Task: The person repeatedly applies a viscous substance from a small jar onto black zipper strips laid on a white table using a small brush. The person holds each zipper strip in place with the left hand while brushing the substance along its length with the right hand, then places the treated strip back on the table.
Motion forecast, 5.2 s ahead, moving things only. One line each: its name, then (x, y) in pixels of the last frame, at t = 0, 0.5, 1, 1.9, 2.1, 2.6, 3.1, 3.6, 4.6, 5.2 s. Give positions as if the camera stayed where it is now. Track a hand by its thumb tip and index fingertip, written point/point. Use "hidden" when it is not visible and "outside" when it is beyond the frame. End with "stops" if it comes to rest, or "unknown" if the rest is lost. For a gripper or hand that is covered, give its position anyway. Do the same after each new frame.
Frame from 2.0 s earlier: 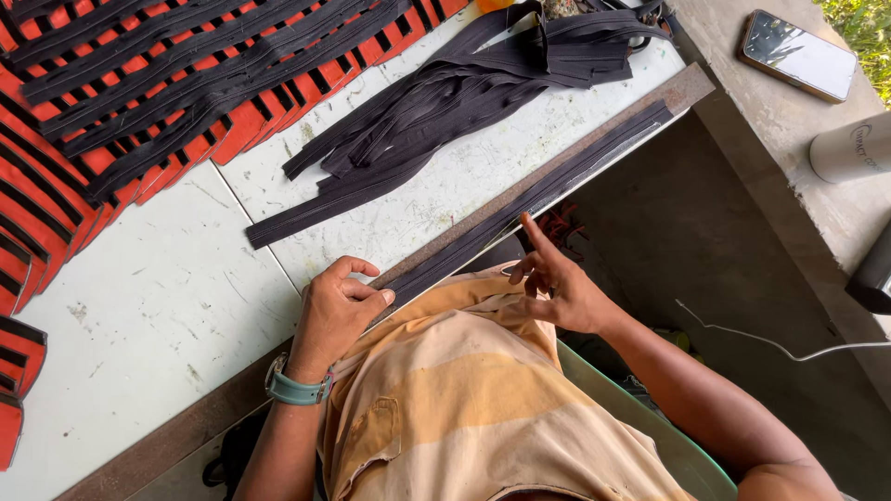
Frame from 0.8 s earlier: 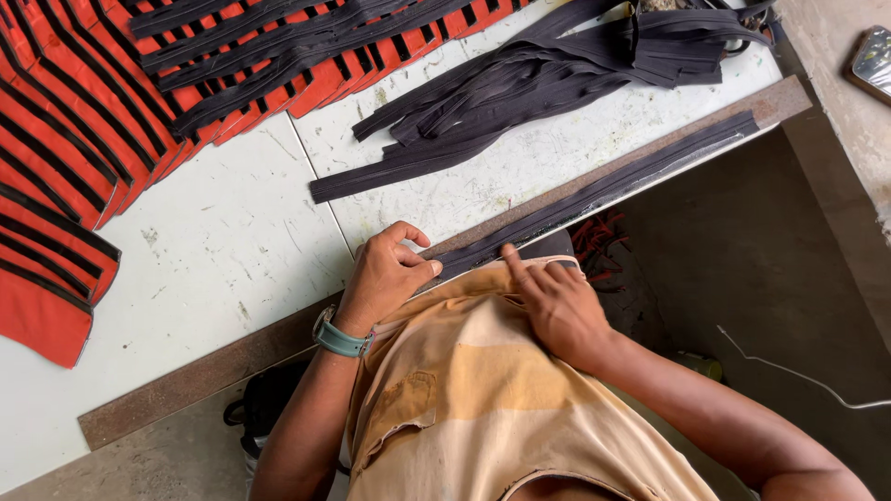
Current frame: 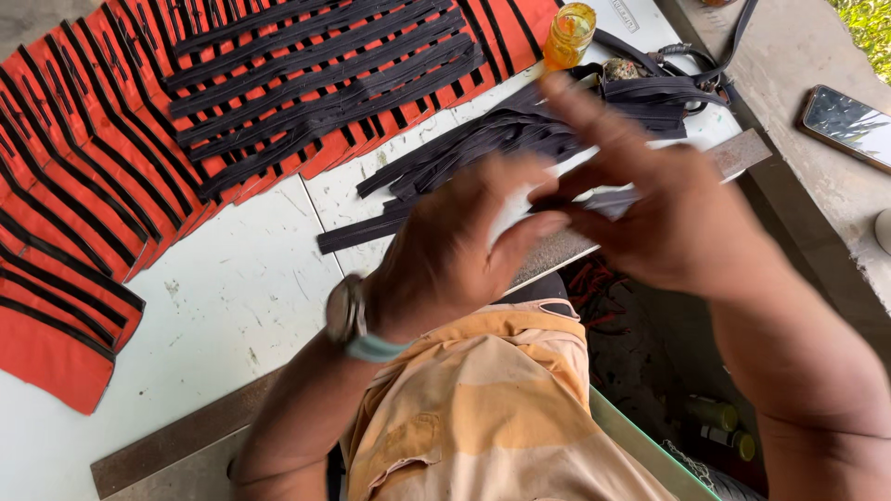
black zipper strip: (596, 203) (774, 64) (612, 217) (575, 243) (571, 245) (594, 228) (594, 211) (584, 218) stops
left hand: (552, 235)/(544, 171) (629, 180)/(659, 61) (497, 279)/(490, 218) (474, 292)/(462, 252) (476, 293)/(464, 249) (468, 278)/(458, 243) (460, 275)/(445, 242) (459, 276)/(441, 242) (462, 275)/(446, 242) (466, 281)/(451, 247)

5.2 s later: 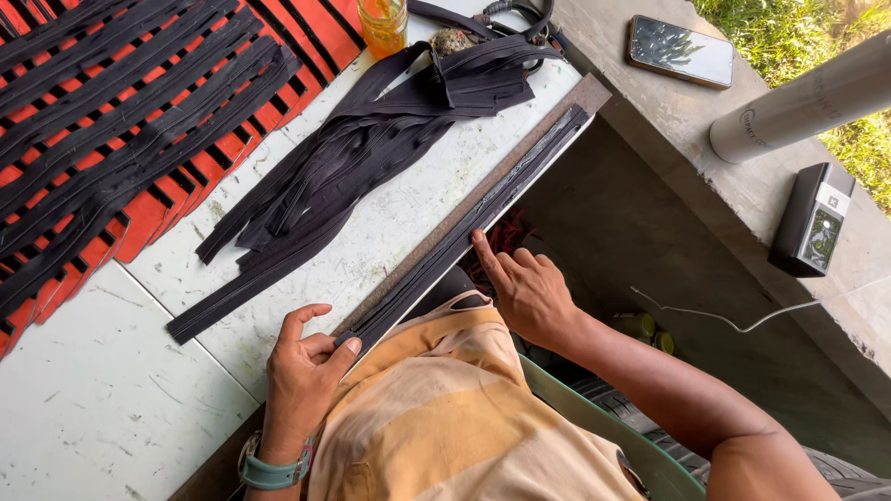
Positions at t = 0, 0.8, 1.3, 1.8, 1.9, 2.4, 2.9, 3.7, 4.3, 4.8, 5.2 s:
black zipper strip: (462, 232) (445, 256) (449, 248) (462, 241) (469, 238) (464, 232) (467, 230) (467, 241) (455, 238) (456, 228) (466, 219)
right hand: (510, 265)/(488, 210) (430, 56)/(405, 25) (440, 58)/(397, 39) (459, 53)/(410, 26) (476, 66)/(423, 22) (525, 304)/(507, 213) (500, 319)/(474, 237) (442, 184)/(440, 153) (418, 42)/(397, 21) (490, 311)/(479, 202) (482, 325)/(473, 230)

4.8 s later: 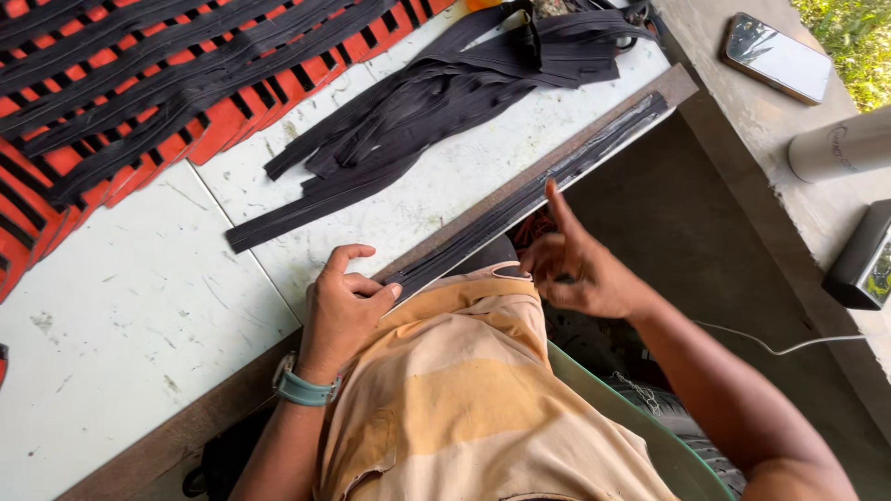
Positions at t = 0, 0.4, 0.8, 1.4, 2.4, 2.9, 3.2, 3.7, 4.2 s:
black zipper strip: (526, 198) (536, 191) (533, 192) (527, 197) (532, 199) (557, 184) (499, 110) (226, 73) (250, 77)
left hand: (395, 287)/(371, 253) (399, 294)/(374, 256) (397, 294)/(373, 257) (393, 292)/(369, 257) (400, 298)/(381, 258) (382, 300)/(360, 267) (276, 299)/(249, 257) (30, 183)/outside outside
right hand: (544, 285)/(556, 175) (528, 299)/(538, 205) (483, 333)/(453, 261) (459, 328)/(436, 277) (690, 104)/(699, 53) (701, 101)/(716, 43) unknown

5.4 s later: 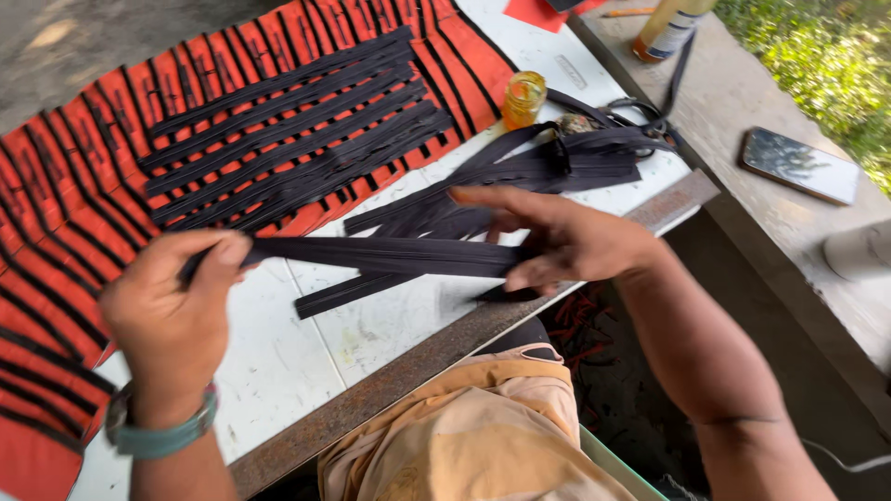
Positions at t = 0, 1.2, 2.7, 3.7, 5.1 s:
black zipper strip: (390, 255) (561, 273) (550, 275) (560, 269) (553, 282)
left hand: (236, 244)/(233, 249) (443, 358)/(423, 354) (420, 347)/(405, 334) (438, 355)/(426, 343) (425, 375)/(421, 375)
right hand: (517, 282)/(472, 201) (681, 192)/(703, 148) (692, 250)/(697, 171) (656, 287)/(644, 219) (639, 300)/(631, 232)

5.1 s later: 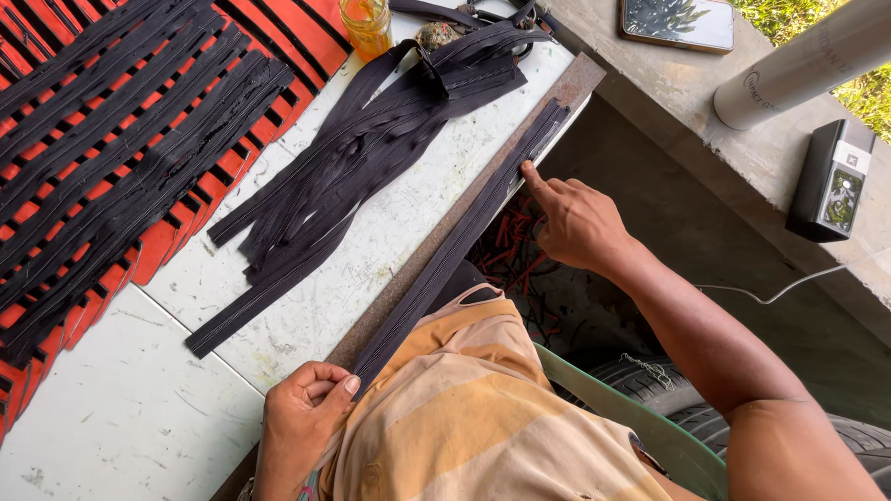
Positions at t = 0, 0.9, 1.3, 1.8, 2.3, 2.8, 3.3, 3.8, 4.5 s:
black zipper strip: (462, 239) (458, 258) (449, 227) (452, 233) (450, 236) (441, 236) (438, 243) stops
left hand: (352, 379)/(350, 378) (357, 370)/(345, 359) (335, 360)/(324, 355) (333, 366)/(317, 352) (333, 366)/(316, 355) (331, 370)/(313, 358) (328, 377)/(307, 363) (329, 378)/(308, 365) (334, 372)/(315, 360)
right hand: (554, 232)/(531, 162) (430, 28)/(383, 34) (450, 65)/(398, 32) (531, 275)/(506, 188) (495, 335)/(454, 253) (461, 349)/(441, 256) (415, 382)/(366, 348) (405, 387)/(355, 365) (487, 293)/(445, 252)

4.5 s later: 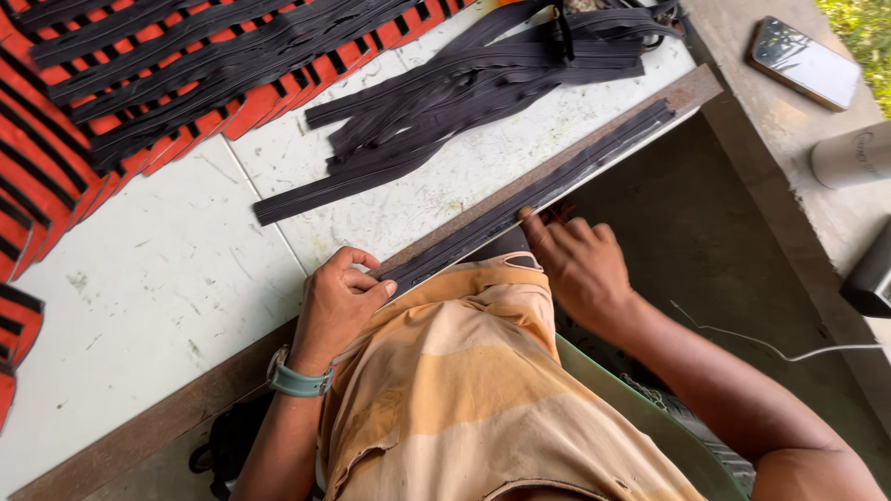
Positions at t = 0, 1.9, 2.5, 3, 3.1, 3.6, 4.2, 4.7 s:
black zipper strip: (529, 198) (530, 188) (545, 182) (546, 181) (602, 150) outside (588, 142) (557, 177)
left hand: (392, 283)/(376, 267) (388, 273)/(376, 257) (393, 273)/(379, 253) (404, 261)/(388, 235) (425, 253)/(425, 224) (664, 101)/outside (458, 232)/(447, 160) (434, 254)/(422, 213)
right hand: (553, 258)/(528, 205) outside (606, 235)/(622, 142) (540, 243)/(516, 190) (526, 230)/(513, 127) (609, 39)/outside (750, 41)/outside (698, 101)/(740, 64)

